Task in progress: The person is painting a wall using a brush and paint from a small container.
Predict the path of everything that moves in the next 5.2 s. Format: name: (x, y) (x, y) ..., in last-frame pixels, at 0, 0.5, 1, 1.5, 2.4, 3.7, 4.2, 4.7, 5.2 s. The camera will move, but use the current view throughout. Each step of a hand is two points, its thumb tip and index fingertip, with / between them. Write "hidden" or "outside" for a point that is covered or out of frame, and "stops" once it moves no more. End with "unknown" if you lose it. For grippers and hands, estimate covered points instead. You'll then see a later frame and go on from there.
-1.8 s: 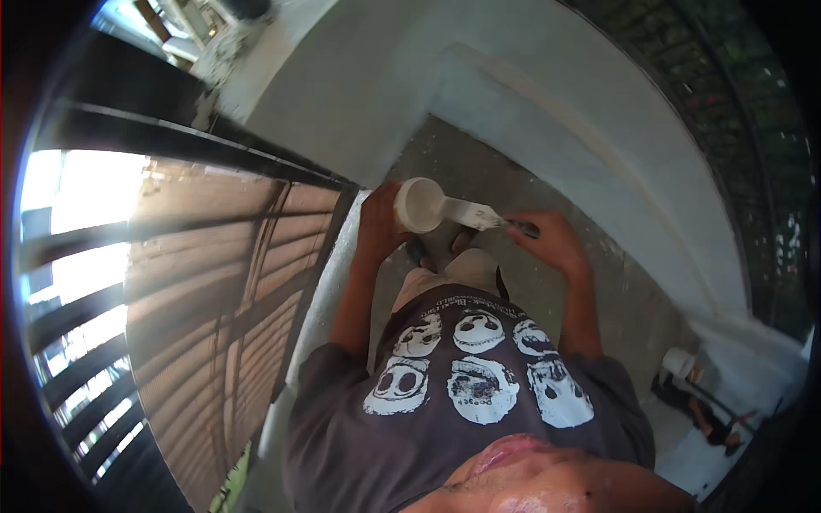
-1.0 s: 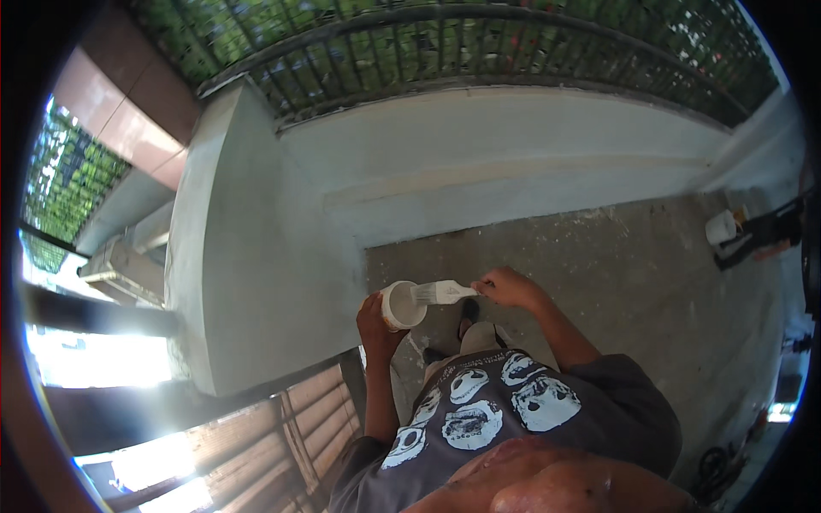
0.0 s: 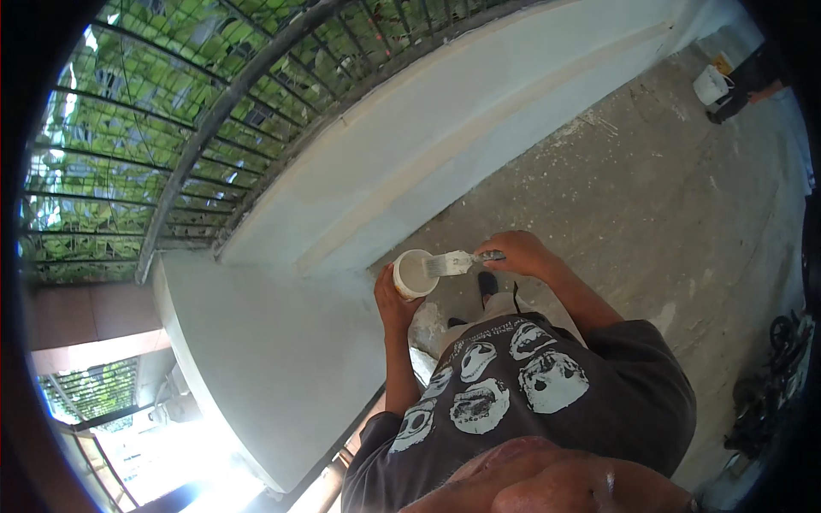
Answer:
small white paint container: (414, 273) (412, 251) (385, 241) (348, 238) (356, 239) (384, 243) (403, 231) (392, 232) (397, 234)
paintbrush: (457, 262) (478, 241) (489, 207) (478, 168) (465, 146) (483, 212) (424, 225) (403, 233) (408, 235)
left hand: (425, 294)/(394, 265) (426, 270)/(391, 242) (403, 261)/(366, 236) (364, 255)/(336, 232) (372, 255)/(343, 231) (392, 259)/(371, 235) (409, 250)/(393, 220) (398, 249)/(382, 222) (402, 250)/(384, 223)
right hand: (489, 267)/(482, 255) (512, 251)/(507, 240) (492, 226)/(495, 223) (479, 181)/(478, 190) (470, 162)/(471, 165) (487, 224)/(492, 231) (434, 235)/(443, 227) (415, 234)/(418, 227) (418, 237)/(420, 231)

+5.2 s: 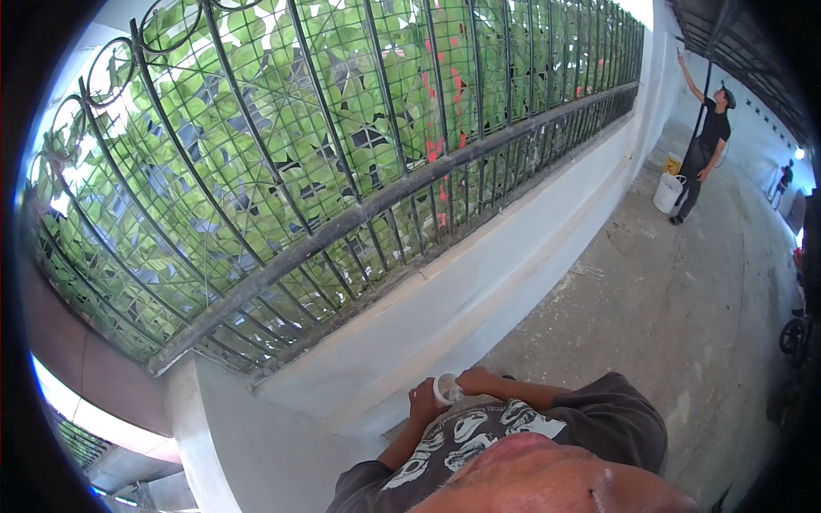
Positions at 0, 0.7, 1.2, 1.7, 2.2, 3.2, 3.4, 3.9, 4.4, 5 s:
small white paint container: (446, 390) (457, 398) (440, 397) (440, 391) (434, 394) (426, 392) (429, 388) (427, 391) (438, 380) (450, 360)
paintbrush: (455, 391) (465, 401) (466, 390) (461, 383) (464, 380) (457, 383) (453, 387) (468, 383) (463, 380) (502, 342)
left hand: (450, 405)/(434, 380) (458, 415)/(444, 387) (443, 415)/(426, 390) (444, 408)/(426, 382) (438, 410)/(420, 385) (432, 407)/(411, 383) (436, 403)/(415, 378) (433, 405)/(411, 381) (445, 396)/(423, 371) (460, 375)/(443, 353)
right hand: (466, 391)/(466, 387) (475, 402)/(474, 394) (481, 392)/(481, 383) (473, 381)/(477, 384) (476, 378)/(482, 381) (476, 387)/(476, 379) (468, 387)/(471, 387) (483, 381)/(488, 389) (479, 386)/(477, 377) (518, 346)/(516, 343)

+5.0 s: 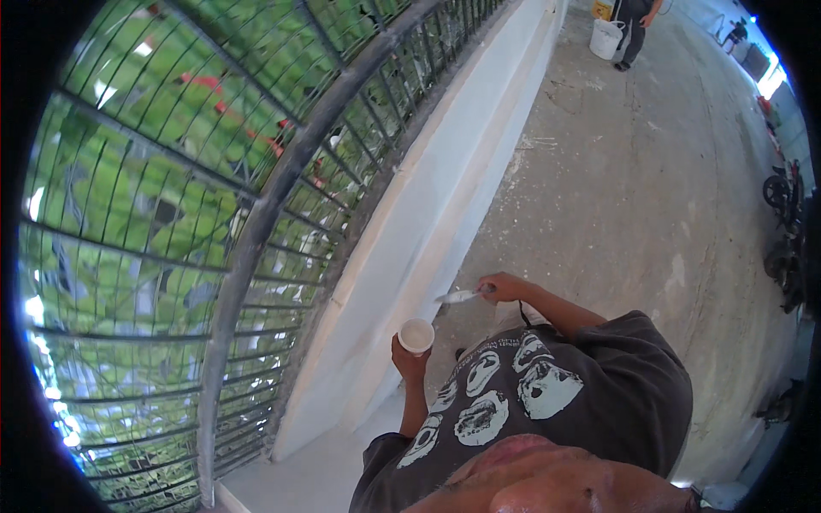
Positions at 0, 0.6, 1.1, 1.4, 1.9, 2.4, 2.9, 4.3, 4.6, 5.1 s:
small white paint container: (416, 336) (442, 299) (458, 254) (453, 258) (461, 309) (518, 347) (542, 344) (530, 266) (527, 265) (518, 254)
paintbrush: (462, 296) (498, 222) (522, 209) (512, 212) (502, 220) (557, 231) (572, 198) (482, 177) (495, 120) (478, 190)
left hand: (432, 346)/(405, 332) (460, 309)/(424, 295) (474, 268)/(441, 248) (474, 269)/(437, 255) (486, 311)/(446, 315) (542, 339)/(505, 360) (563, 333)/(529, 354) (550, 257)/(519, 278) (546, 251)/(515, 275) (539, 244)/(505, 260)
right hand: (481, 297)/(478, 291) (518, 224)/(516, 234) (539, 219)/(534, 225) (528, 218)/(525, 225) (514, 218)/(515, 229) (572, 225)/(572, 235) (586, 198)/(584, 207) (501, 173)/(502, 179) (512, 129)/(510, 136) (497, 177)/(496, 181)

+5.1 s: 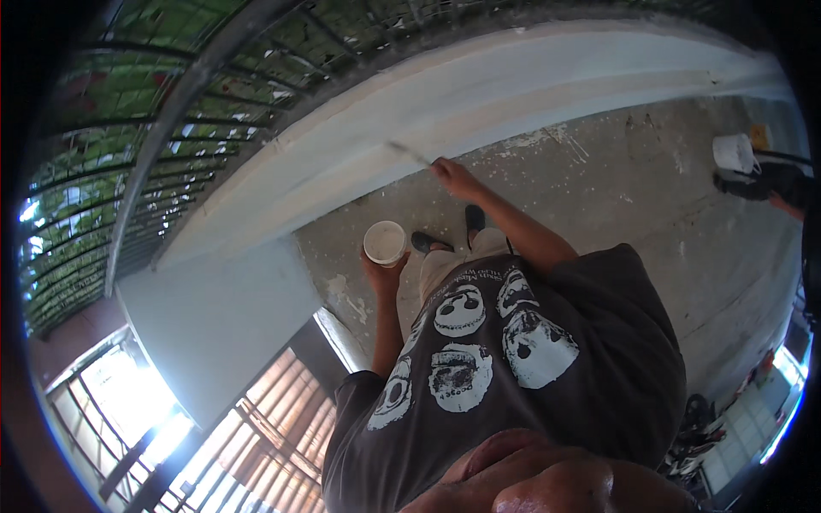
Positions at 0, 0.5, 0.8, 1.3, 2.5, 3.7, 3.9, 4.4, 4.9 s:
small white paint container: (385, 242) (400, 224) (385, 240) (396, 240) (385, 250) (386, 240) (387, 246) (392, 246) (395, 248)
paintbrush: (416, 156) (573, 101) (440, 135) (496, 106) (561, 111) (463, 128) (564, 114) (500, 119) (451, 149)
right hand: (444, 161)/(445, 161) (535, 128)/(534, 123) (458, 153)/(455, 153) (491, 137)/(490, 127) (548, 125)/(545, 127) (472, 153)/(471, 152) (548, 129)/(543, 128) (506, 139)/(506, 138) (473, 155)/(472, 154)

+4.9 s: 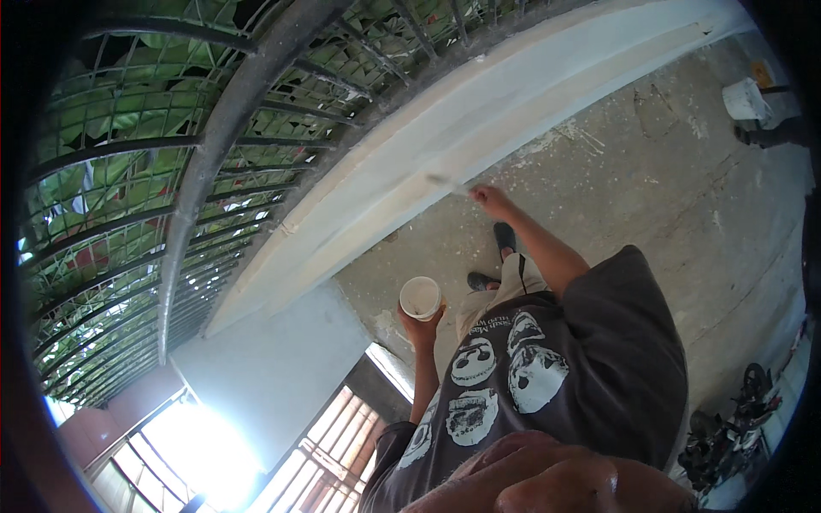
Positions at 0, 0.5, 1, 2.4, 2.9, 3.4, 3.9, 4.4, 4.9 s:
small white paint container: (421, 298) (432, 269) (445, 267) (395, 316) (400, 322) (392, 323) (389, 325) (354, 334) (327, 331)
paintbrush: (454, 187) (470, 224) (452, 266) (418, 327) (423, 321) (415, 325) (417, 322) (398, 274) (422, 215)
left hand: (445, 307)/(403, 296) (449, 285)/(413, 264) (453, 285)/(427, 256) (405, 326)/(376, 311) (409, 332)/(382, 317) (401, 334)/(371, 320) (400, 335)/(371, 322) (374, 341)/(342, 337) (342, 340)/(314, 331)
right hand: (476, 188)/(476, 186) (489, 217)/(494, 226) (471, 269)/(472, 265) (442, 335)/(441, 323) (440, 322)/(451, 328) (435, 333)/(440, 325) (443, 325)/(439, 313) (416, 284)/(423, 286) (420, 235)/(426, 232)

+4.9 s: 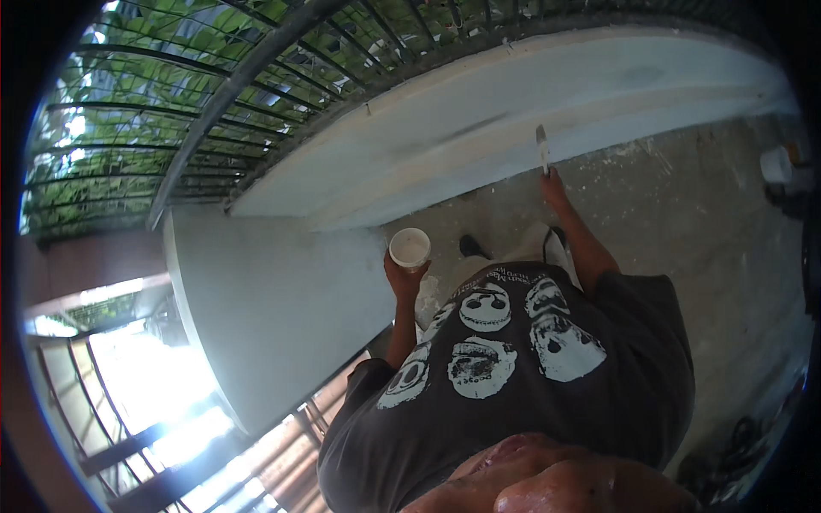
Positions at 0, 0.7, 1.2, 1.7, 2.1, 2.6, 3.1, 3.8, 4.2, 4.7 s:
small white paint container: (409, 249) (365, 255) (361, 260) (360, 256) (366, 250) (365, 255) (368, 252) (368, 254) (361, 257) (375, 248)
paintbrush: (543, 150) (415, 190) (471, 152) (534, 146) (433, 178) (430, 173) (523, 135) (496, 144) (486, 148) (475, 158)
left hand: (426, 264)/(391, 246) (382, 271)/(355, 247) (380, 274)/(352, 252) (378, 269)/(348, 250) (383, 266)/(353, 245) (384, 269)/(356, 247) (385, 268)/(357, 248) (386, 268)/(355, 248) (378, 270)/(348, 255) (389, 262)/(362, 243)
right hand: (537, 168)/(539, 170) (434, 192)/(439, 192) (473, 178)/(473, 171) (516, 162)/(515, 164) (447, 186)/(452, 188) (454, 185)/(456, 186) (509, 160)/(508, 161) (489, 166)/(492, 164) (489, 167)/(491, 164) (482, 175)/(481, 186)

